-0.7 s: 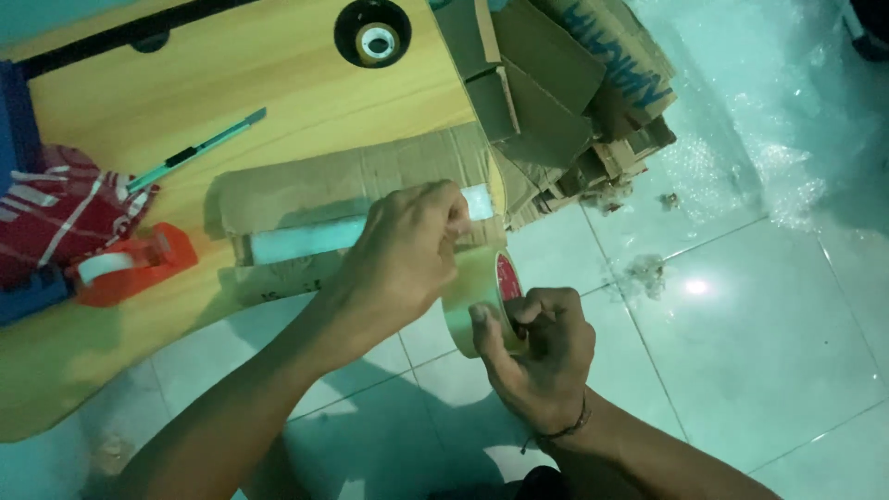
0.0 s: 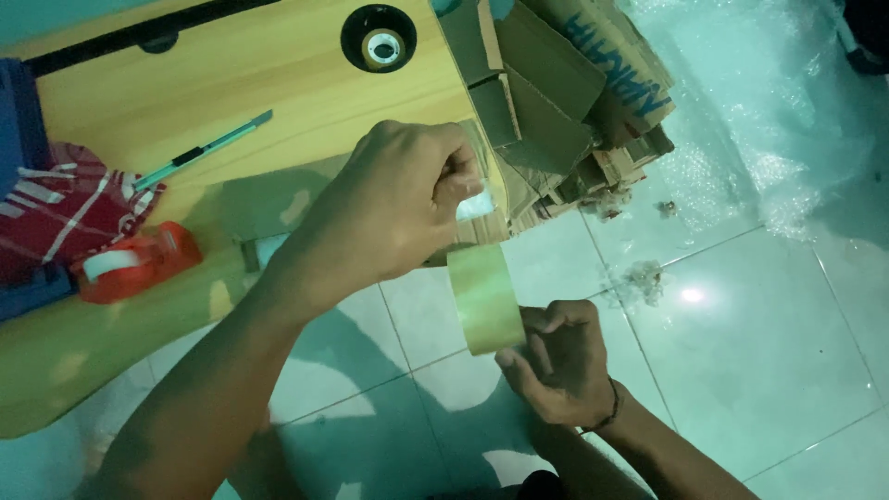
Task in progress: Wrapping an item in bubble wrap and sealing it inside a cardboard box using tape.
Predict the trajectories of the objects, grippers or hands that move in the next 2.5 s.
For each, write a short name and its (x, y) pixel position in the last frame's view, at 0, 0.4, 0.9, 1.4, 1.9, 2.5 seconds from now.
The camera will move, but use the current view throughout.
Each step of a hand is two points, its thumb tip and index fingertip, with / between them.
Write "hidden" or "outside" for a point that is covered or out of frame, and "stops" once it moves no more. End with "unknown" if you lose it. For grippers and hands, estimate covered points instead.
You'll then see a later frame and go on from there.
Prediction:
roll of clear packing tape: (486, 299) (491, 309) (495, 306) (493, 290) (498, 285) (500, 287)
left hand: (467, 185)/(458, 195) (456, 183)/(450, 194) (440, 154)/(441, 162) (433, 146)/(444, 149) (449, 146)/(449, 147) (441, 147)/(444, 157)
right hand: (507, 356)/(538, 328) (510, 334)/(556, 314) (507, 299)/(559, 285) (520, 301)/(561, 268) (526, 284)/(569, 258) (525, 287)/(571, 263)

